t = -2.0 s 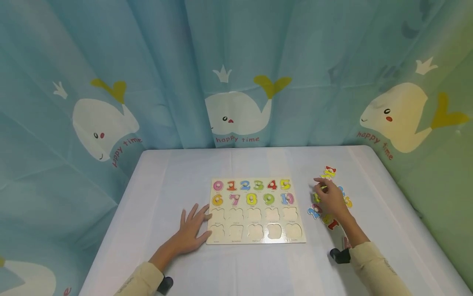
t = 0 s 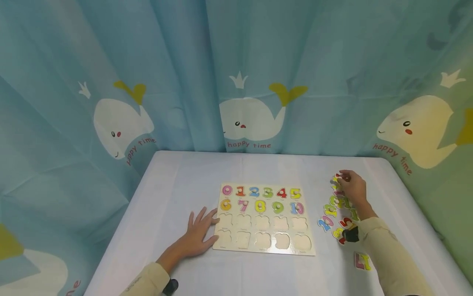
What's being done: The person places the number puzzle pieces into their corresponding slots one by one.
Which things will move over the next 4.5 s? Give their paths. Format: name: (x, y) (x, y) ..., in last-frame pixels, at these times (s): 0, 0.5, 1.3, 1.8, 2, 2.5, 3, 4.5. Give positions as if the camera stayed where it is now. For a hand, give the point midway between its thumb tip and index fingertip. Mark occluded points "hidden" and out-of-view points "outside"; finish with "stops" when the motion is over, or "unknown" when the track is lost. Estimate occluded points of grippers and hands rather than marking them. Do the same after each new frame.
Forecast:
yellow and red number 11 puzzle piece: (337, 178) (322, 176) (311, 180) (298, 186) (293, 187) (282, 189) (276, 194) (250, 207)
right hand: (341, 176) (325, 175) (312, 178) (297, 183) (292, 183) (282, 185) (275, 190) (246, 205)

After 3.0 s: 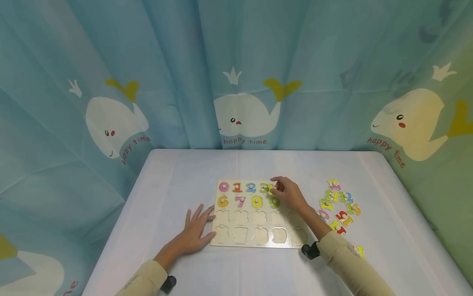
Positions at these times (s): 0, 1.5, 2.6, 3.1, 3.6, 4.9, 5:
yellow and red number 11 puzzle piece: (273, 190) (247, 204) (239, 211) (230, 215) (223, 215) stops
right hand: (271, 186) (243, 201) (235, 209) (226, 213) (219, 211) stops

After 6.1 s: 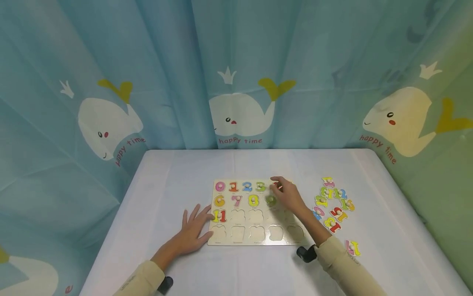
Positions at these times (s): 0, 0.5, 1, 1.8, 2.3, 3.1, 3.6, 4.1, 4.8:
green and blue number 12 puzzle piece: (341, 194) (341, 194) (341, 194) (341, 194) (341, 194) (339, 193) (340, 190) (320, 181) (297, 188)
right hand: (271, 183) (313, 178) (338, 190) (340, 191) (340, 191) (340, 191) (340, 188) (320, 178) (296, 185)

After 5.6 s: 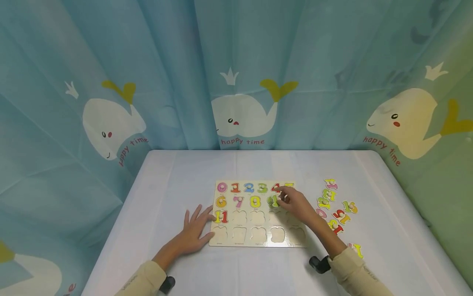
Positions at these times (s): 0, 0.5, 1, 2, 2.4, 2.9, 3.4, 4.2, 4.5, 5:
green and blue number 12 puzzle piece: (278, 201) (269, 205) (262, 209) (254, 216) (244, 216) (238, 216) stops
right hand: (277, 197) (266, 202) (260, 205) (251, 214) (242, 214) (236, 214) (235, 214) (240, 213) (250, 210) (275, 206)

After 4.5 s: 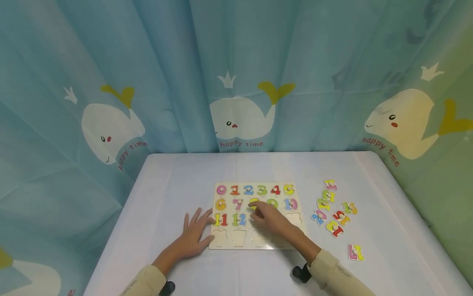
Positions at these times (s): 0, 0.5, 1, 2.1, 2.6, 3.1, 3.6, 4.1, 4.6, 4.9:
yellow and green number 13 puzzle piece: (328, 197) (328, 197) (328, 197) (328, 197) (328, 197) (327, 195) (321, 192) (312, 196) (299, 203) (289, 206)
right hand: (250, 212) (275, 208) (292, 205) (323, 192) (328, 193) (329, 192) (322, 190) (312, 192) (297, 197) (288, 201)

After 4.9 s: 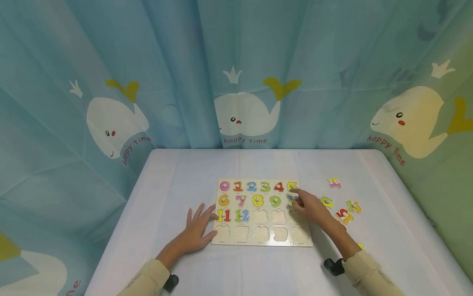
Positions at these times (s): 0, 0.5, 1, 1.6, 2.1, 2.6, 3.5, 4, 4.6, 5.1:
yellow and green number 13 puzzle piece: (293, 203) (276, 212) (265, 217) (258, 215) stops
right hand: (292, 198) (274, 205) (260, 211) (253, 211) (253, 211) (254, 209) (306, 183) (333, 177) stops

